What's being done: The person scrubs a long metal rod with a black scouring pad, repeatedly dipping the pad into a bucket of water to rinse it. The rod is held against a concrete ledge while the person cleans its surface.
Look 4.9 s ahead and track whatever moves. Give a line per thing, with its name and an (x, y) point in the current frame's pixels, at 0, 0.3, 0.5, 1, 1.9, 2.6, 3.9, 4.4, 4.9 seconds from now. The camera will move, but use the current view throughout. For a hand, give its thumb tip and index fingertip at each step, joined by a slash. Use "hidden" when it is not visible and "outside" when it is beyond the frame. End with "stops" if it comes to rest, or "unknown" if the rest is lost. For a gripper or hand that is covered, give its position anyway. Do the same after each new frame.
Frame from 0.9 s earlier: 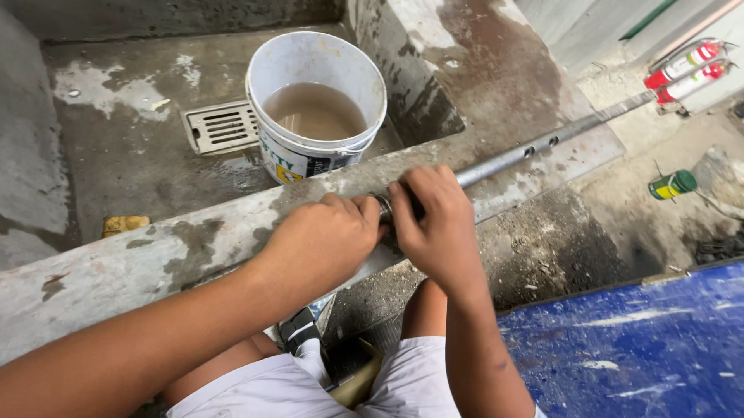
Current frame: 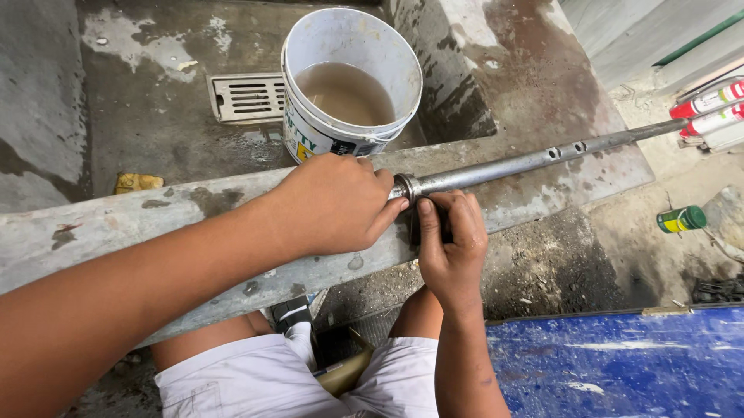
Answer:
black scouring pad: (439, 224) (440, 213) (441, 223) (444, 209) (445, 220) (449, 220) (448, 226) (450, 220) (473, 221)
left hand: (399, 208)/(367, 196) (401, 212)/(368, 197) (399, 213)/(366, 199) (402, 212)/(368, 196) (403, 213)/(369, 201) (403, 216)/(368, 201) (401, 218)/(368, 204) (396, 220)/(371, 205) (390, 224)/(373, 207)
right hand: (426, 205)/(431, 204) (423, 192)/(429, 193) (423, 195)/(429, 197) (428, 190)/(433, 194) (428, 193)/(432, 197) (432, 196)/(434, 201) (431, 199)/(434, 204) (435, 198)/(435, 202) (460, 197)/(454, 201)

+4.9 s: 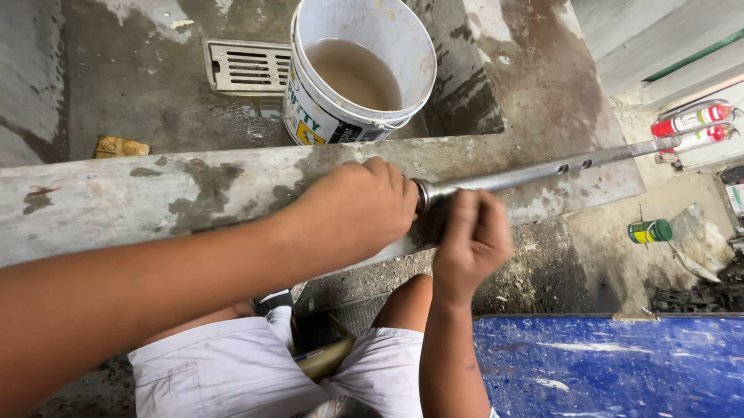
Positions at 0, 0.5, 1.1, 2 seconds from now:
long metal rod: (500, 181) (507, 179) (515, 188) (508, 177)
black scouring pad: (475, 221) (455, 226) (438, 238) (430, 202)
left hand: (392, 216)/(375, 198) (402, 221)/(421, 178) (392, 241)/(415, 220) (386, 213)/(395, 166)
right hand: (465, 195)/(458, 198) (476, 213)/(467, 211) (445, 218)/(444, 218) (433, 188)/(435, 186)

